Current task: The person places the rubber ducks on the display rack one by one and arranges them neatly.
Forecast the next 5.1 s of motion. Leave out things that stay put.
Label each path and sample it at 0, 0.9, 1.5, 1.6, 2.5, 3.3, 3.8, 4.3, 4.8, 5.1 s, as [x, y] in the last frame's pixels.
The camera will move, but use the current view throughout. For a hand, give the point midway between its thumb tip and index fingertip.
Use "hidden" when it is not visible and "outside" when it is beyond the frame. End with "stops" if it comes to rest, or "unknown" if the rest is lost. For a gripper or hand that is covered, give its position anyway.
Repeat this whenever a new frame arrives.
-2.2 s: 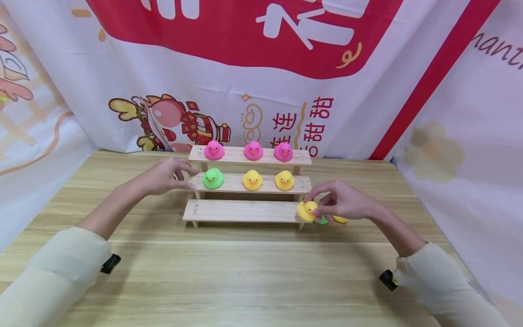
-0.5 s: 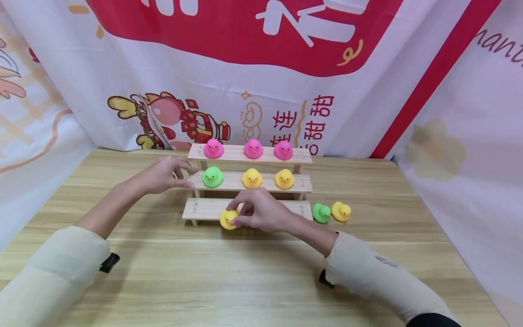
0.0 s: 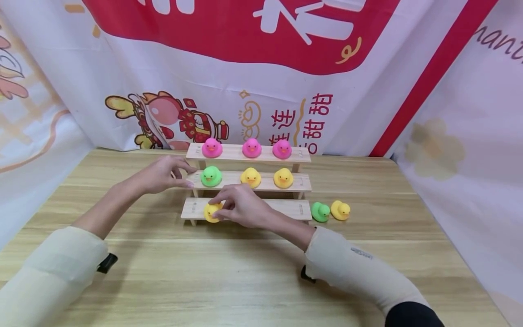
right hand: [207, 210] [200, 204] [208, 203] [213, 204] [273, 207] [318, 199] [319, 207] [318, 212] [316, 210] [315, 208]

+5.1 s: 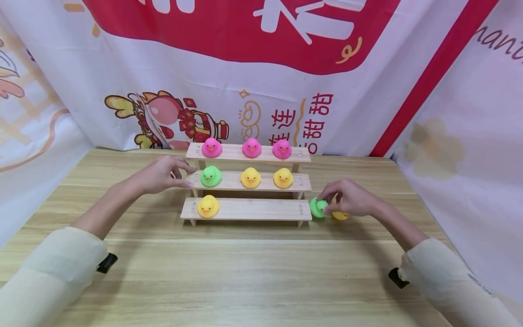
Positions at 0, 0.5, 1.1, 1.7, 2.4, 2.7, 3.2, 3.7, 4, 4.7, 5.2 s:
green rubber duck: [319, 207] [321, 202] [310, 206] [292, 214] [269, 214] [258, 213] [249, 210] stops
right hand: [315, 208] [318, 203] [307, 206] [289, 213] [266, 215] [254, 214] [243, 209] [240, 208] [241, 208] [254, 205] [287, 202]

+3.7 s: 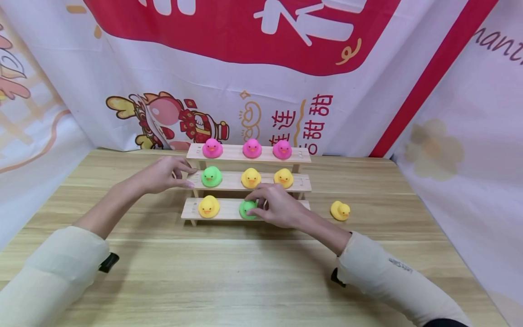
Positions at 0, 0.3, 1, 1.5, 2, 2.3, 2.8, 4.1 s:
right hand: [241, 208] [241, 208] [255, 206] [288, 202] [317, 198] [330, 198] [337, 208] [333, 208]

